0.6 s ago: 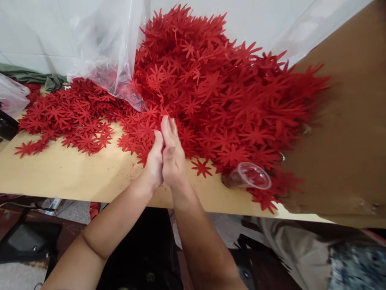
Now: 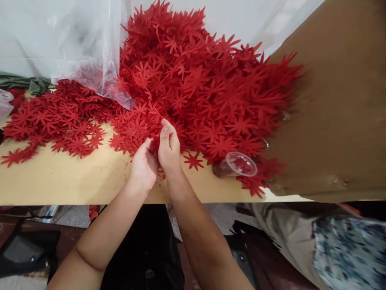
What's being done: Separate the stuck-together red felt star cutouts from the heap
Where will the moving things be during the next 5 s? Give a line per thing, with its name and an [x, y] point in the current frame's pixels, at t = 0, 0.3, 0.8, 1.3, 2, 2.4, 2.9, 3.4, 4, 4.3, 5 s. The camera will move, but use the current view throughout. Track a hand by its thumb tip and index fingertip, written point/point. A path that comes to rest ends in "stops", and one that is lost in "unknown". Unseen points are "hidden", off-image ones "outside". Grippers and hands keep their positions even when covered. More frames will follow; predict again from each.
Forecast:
stack of red felt star cutouts: [154, 155] [149, 148] [145, 143] [142, 146] [147, 145] [151, 148] [154, 147] [151, 144] [154, 137] [155, 139] [157, 143]
red felt star cutout: hidden hidden hidden hidden [173, 140] [172, 137] [166, 136] [170, 132] [178, 126] [171, 128] hidden
left hand: [152, 139]/[158, 138] [153, 144]/[147, 140] [147, 139]/[140, 137] [146, 142]/[139, 140] [150, 144]/[145, 141] [155, 144]/[149, 148] [159, 148]/[156, 148] [153, 146]/[150, 147] [148, 143]/[143, 143] [149, 143]/[145, 143] [156, 148]/[153, 138]
right hand: [164, 129]/[161, 118] [188, 132]/[176, 126] unknown

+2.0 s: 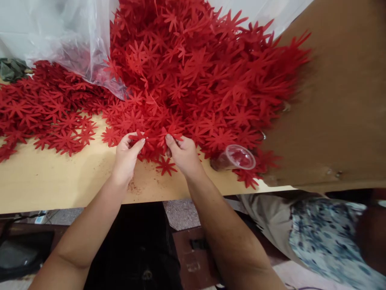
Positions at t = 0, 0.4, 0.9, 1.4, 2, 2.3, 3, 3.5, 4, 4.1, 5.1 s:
stack of red felt star cutouts: [144, 141] [148, 144] [150, 143] [147, 140] [151, 132] [152, 134] [154, 138] [144, 136] [145, 132] [144, 132] [149, 137]
red felt star cutout: [171, 135] [170, 132] [164, 131] [168, 126] [176, 119] [168, 121] hidden hidden hidden hidden hidden
left hand: [147, 140]/[141, 137] [152, 140]/[145, 145] [156, 144]/[153, 144] [150, 142]/[147, 143] [145, 139]/[139, 139] [146, 139]/[141, 139] [154, 144]/[149, 133] [142, 138]/[136, 134] [141, 137]/[133, 124] [139, 136]/[133, 126] [141, 136]/[140, 137]
right hand: [167, 134]/[169, 150] [160, 133]/[165, 129] [158, 127]/[158, 136] [167, 115]/[166, 125] [177, 124]/[178, 115] [171, 128]/[165, 109] [150, 138]/[149, 111] [164, 123]/[169, 105] [151, 130]/[152, 131] [152, 130]/[155, 133] [158, 133]/[166, 130]

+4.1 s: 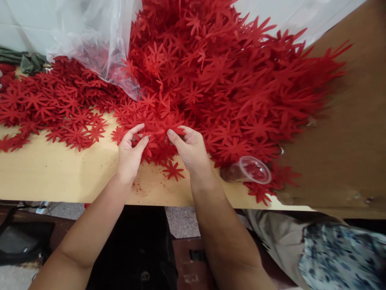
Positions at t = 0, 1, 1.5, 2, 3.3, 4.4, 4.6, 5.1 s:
stack of red felt star cutouts: [156, 133] [160, 138] [146, 132] [145, 148] [159, 142] [159, 142] [156, 139] [154, 141]
left hand: [150, 137]/[145, 125] [152, 137]/[152, 138] [142, 131]/[138, 141] unknown
right hand: [165, 131]/[167, 135] [171, 134]/[179, 133] [178, 129]/[182, 130] [141, 152]/[146, 143] [182, 121]/[186, 113] [169, 128]/[166, 136] [165, 129]/[164, 133] [155, 140]/[159, 137]

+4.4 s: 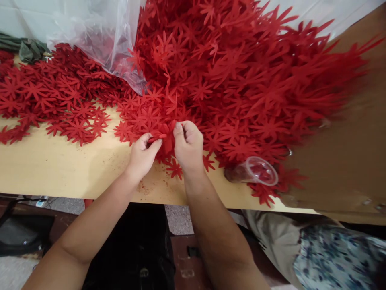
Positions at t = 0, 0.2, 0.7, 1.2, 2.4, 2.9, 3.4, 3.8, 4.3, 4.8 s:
stack of red felt star cutouts: [165, 139] [162, 135] [160, 137] [158, 137] [161, 138] [168, 137] [170, 134] [155, 135] [163, 137] [153, 132]
red felt star cutout: hidden hidden [171, 131] [187, 121] hidden hidden hidden hidden hidden hidden
red felt star cutout: hidden hidden hidden hidden hidden hidden hidden hidden [174, 134] [182, 139]
left hand: [163, 140]/[163, 136] [159, 139]/[158, 136] [161, 139]/[159, 137] [161, 140]/[159, 138] [156, 135]/[158, 134] [164, 142]/[165, 140] [167, 138]/[166, 133] [152, 132]/[152, 135] [155, 133]/[152, 135] [149, 131]/[149, 132]
right hand: [176, 124]/[172, 132] [171, 125]/[170, 130] [161, 137]/[164, 134] [179, 119]/[182, 124] [162, 138]/[158, 136] [178, 129]/[180, 134] [175, 129]/[178, 147] [156, 146]/[158, 139] [171, 132]/[173, 146] [176, 140]/[173, 132]

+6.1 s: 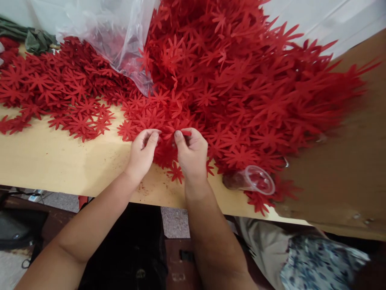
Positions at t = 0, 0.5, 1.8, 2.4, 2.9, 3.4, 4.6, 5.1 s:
left hand: [158, 132]/[161, 134] [156, 131]/[153, 139] [164, 136]/[162, 137] [163, 137]/[160, 141] [166, 140]/[163, 139] [174, 146]/[170, 139] [164, 141]/[162, 137] [161, 137]/[157, 140]
right hand: [174, 130]/[175, 138] [165, 139]/[165, 143] [165, 143]/[167, 145] [166, 138]/[167, 133] [173, 132]/[174, 141] [180, 128]/[181, 145] [188, 126]/[190, 132] [186, 130]/[194, 138]

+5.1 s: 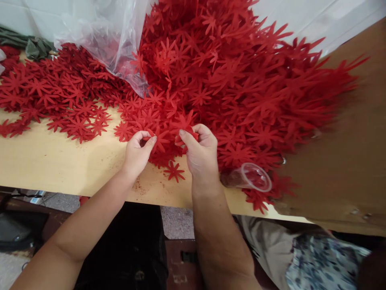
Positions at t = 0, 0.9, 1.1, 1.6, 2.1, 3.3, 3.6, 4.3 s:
stack of red felt star cutouts: [160, 139] [162, 138] [159, 138] [159, 139] [156, 137] [159, 138] [156, 136] [154, 135]
red felt star cutout: hidden hidden hidden hidden hidden hidden [169, 134] [199, 104]
left hand: [156, 137]/[152, 139] [168, 140]/[165, 139] [157, 134]/[158, 138] [156, 135]/[156, 139] [151, 132]/[151, 137] [158, 135]/[155, 142] [154, 134]/[153, 142] [146, 133]/[147, 138]
right hand: [179, 129]/[188, 137] [161, 139]/[162, 141] [160, 144]/[161, 140] [184, 129]/[186, 130] unknown

